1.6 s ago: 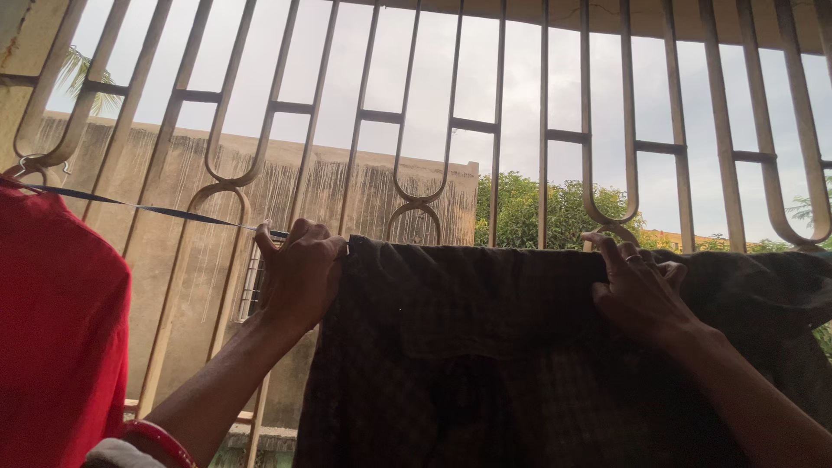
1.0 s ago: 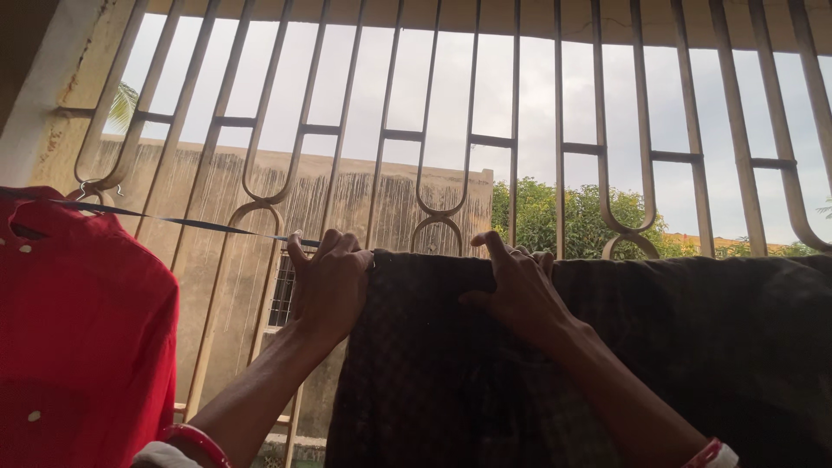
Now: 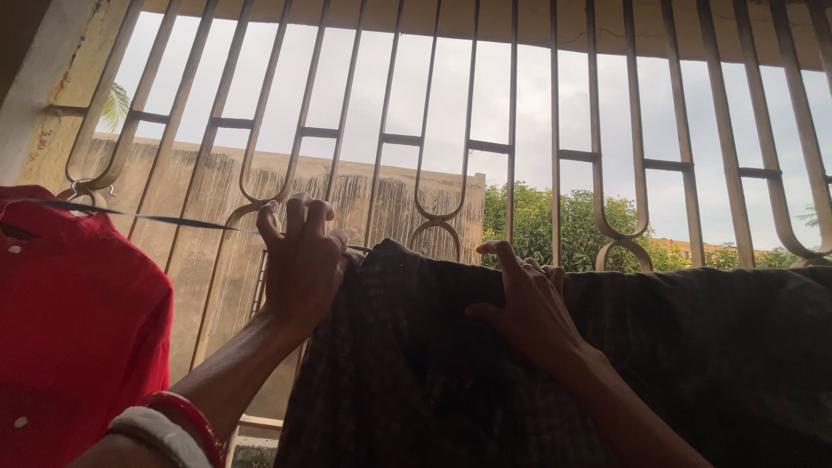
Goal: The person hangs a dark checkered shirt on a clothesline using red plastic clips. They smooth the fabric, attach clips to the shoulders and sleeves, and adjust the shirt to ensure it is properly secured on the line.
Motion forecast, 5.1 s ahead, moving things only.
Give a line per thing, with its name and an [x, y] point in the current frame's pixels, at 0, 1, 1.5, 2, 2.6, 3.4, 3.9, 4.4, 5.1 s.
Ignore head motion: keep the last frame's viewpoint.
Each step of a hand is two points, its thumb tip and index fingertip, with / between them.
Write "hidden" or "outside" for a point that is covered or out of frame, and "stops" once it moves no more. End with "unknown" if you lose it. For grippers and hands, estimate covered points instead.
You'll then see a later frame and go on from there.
dark checkered shirt: [572, 364] [566, 363] [574, 370] [574, 373] [570, 379] [584, 374] [579, 383] stops
left hand: [340, 251]/[337, 250] [336, 257]/[330, 279] [341, 269]/[332, 282] [370, 280]/[332, 293] [347, 292]/[342, 296] [392, 299]/[338, 302] [361, 312]/[338, 310] [378, 305]/[343, 309] [369, 303]/[341, 309]
right hand: [469, 316]/[486, 254] [435, 302]/[446, 234] [388, 250]/[393, 212] [474, 247]/[489, 200] [386, 311]/[388, 254] [443, 223]/[452, 175] [405, 355]/[404, 296] [390, 339]/[401, 278] [482, 269]/[511, 230]

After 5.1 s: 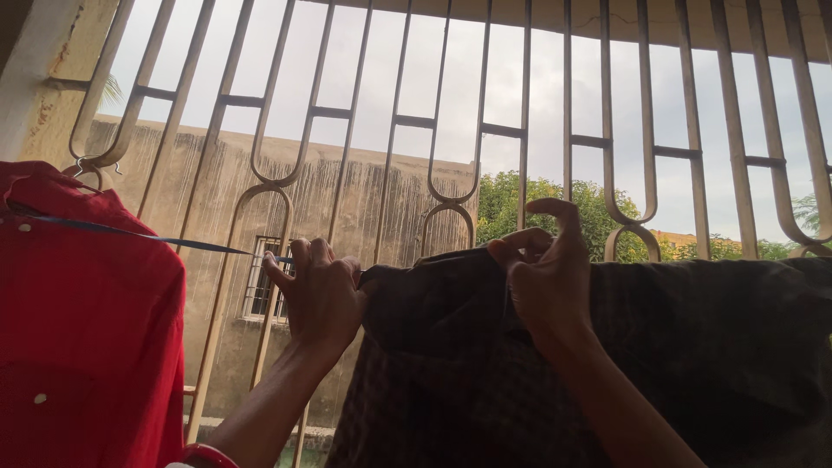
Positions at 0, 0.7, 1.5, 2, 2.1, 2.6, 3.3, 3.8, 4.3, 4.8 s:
left hand: [379, 284]/[352, 290] [380, 294]/[353, 294] [377, 293]/[348, 294] [374, 294]/[351, 290] [375, 295]/[351, 291] [368, 296]/[350, 300] [377, 296]/[356, 288] [359, 292]/[354, 305] [369, 280]/[352, 307] [369, 296]/[356, 301]
right hand: [496, 251]/[525, 212] [461, 238]/[480, 217] [535, 241]/[554, 210] [478, 325]/[467, 250] [481, 317]/[471, 234] [441, 273]/[440, 270] [472, 338]/[481, 303] [422, 276]/[468, 246] [493, 245]/[491, 245] [475, 313]/[483, 304]

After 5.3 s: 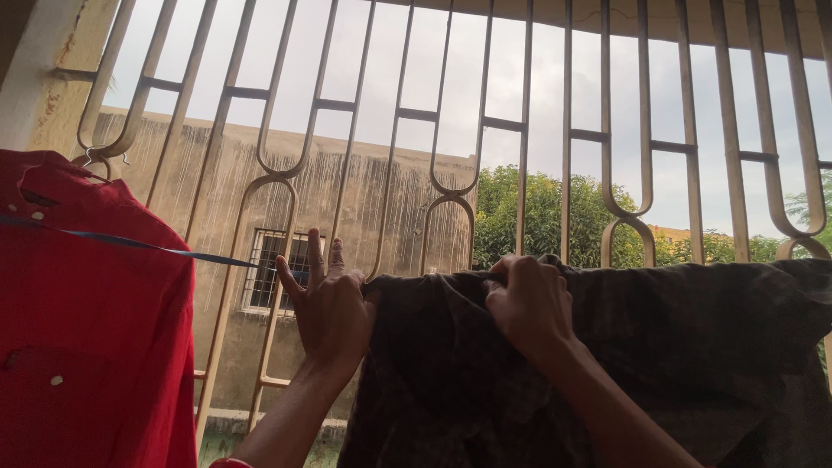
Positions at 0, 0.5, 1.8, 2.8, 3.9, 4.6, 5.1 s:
left hand: [375, 288]/[360, 294] [380, 289]/[366, 301] [387, 279]/[357, 303] [358, 284]/[358, 301] [361, 281]/[350, 289] [340, 282]/[343, 291] [345, 283]/[344, 288]
right hand: [491, 284]/[492, 275] [533, 311]/[541, 306] [544, 269]/[551, 233] [498, 298]/[493, 241] [514, 330]/[490, 273] [542, 465]/[495, 375] [508, 333]/[490, 290]

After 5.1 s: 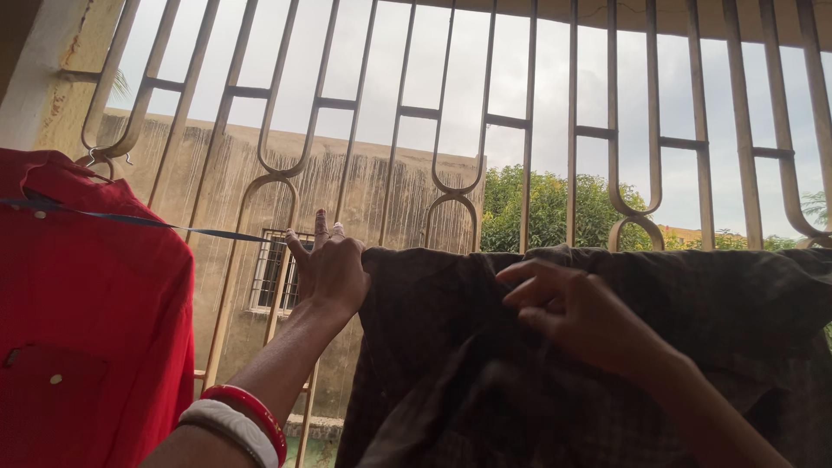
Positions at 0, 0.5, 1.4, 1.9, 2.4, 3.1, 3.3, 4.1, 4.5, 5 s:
dark checkered shirt: [585, 356] [585, 355] [622, 343] [614, 330] [604, 339] [616, 341] [613, 342] [590, 342] [609, 342] [607, 349]
left hand: [356, 269]/[355, 274] [347, 269]/[348, 263] [438, 262]/[419, 225] [421, 186]/[415, 186] [408, 228]/[399, 228] [442, 278]/[420, 257] [426, 266]/[419, 264] [369, 232]/[358, 213] [442, 242]/[422, 251] [464, 265]/[450, 276]
right hand: [518, 315]/[500, 273] [575, 268]/[584, 238] [595, 276]/[601, 236] [609, 281]/[614, 240] [619, 289]/[625, 248] [618, 288]/[628, 246] [618, 286]/[629, 245] [617, 291]/[631, 247] stops

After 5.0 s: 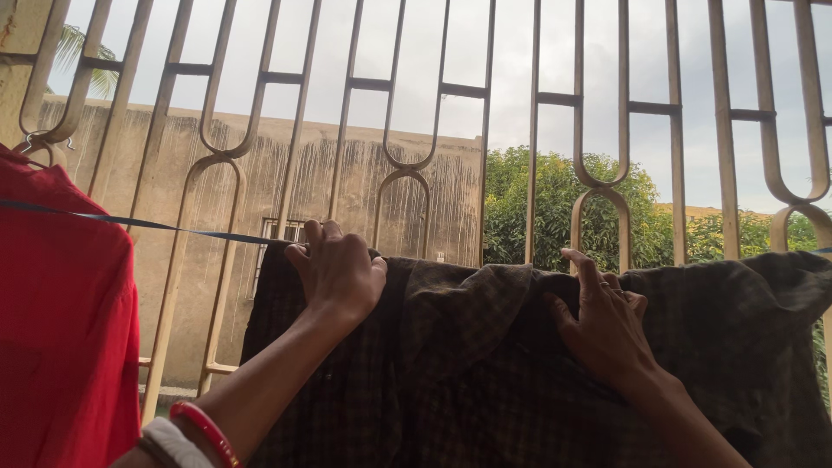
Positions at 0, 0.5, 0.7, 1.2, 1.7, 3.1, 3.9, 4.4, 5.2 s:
dark checkered shirt: [530, 364] [527, 347] [529, 354] [535, 355] [520, 354] [382, 356] [383, 337] [406, 334] [427, 321]
left hand: [382, 271]/[363, 284] [360, 195]/[351, 194] [348, 241]/[336, 241] [411, 277]/[365, 277] [331, 245]/[337, 224] [380, 261]/[363, 255] [496, 274]/[491, 239] [543, 267]/[547, 243] [535, 252]/[527, 242]
right hand: [550, 302]/[569, 251] [550, 296]/[571, 251] [548, 294]/[567, 252] [546, 294]/[565, 254] [534, 291]/[554, 250] [560, 284]/[577, 223] [570, 302]/[587, 223] [577, 296]/[585, 216] [624, 231]/[621, 185]

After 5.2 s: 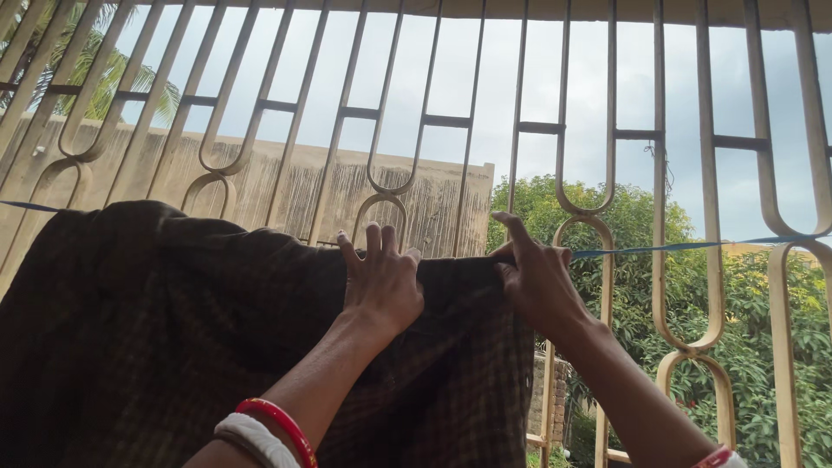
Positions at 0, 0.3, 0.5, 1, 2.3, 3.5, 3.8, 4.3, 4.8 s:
dark checkered shirt: [273, 351] [262, 351] [259, 353] [268, 362] [264, 358] [261, 365] [262, 360] [264, 355] [250, 349]
left hand: [407, 283]/[406, 272] [407, 287]/[405, 275] [417, 291]/[411, 276] [450, 272]/[412, 303] [415, 292]/[420, 290] [463, 314]/[421, 308] [453, 299]/[419, 284] [456, 297]/[416, 279] [453, 267]/[412, 265]
right hand: [498, 263]/[495, 215] [522, 250]/[501, 208] [531, 226]/[513, 182] [555, 342]/[530, 283] [479, 283]/[471, 229] [507, 364]/[522, 308] [484, 299]/[493, 247] [466, 263]/[490, 243] [482, 235]/[517, 201]

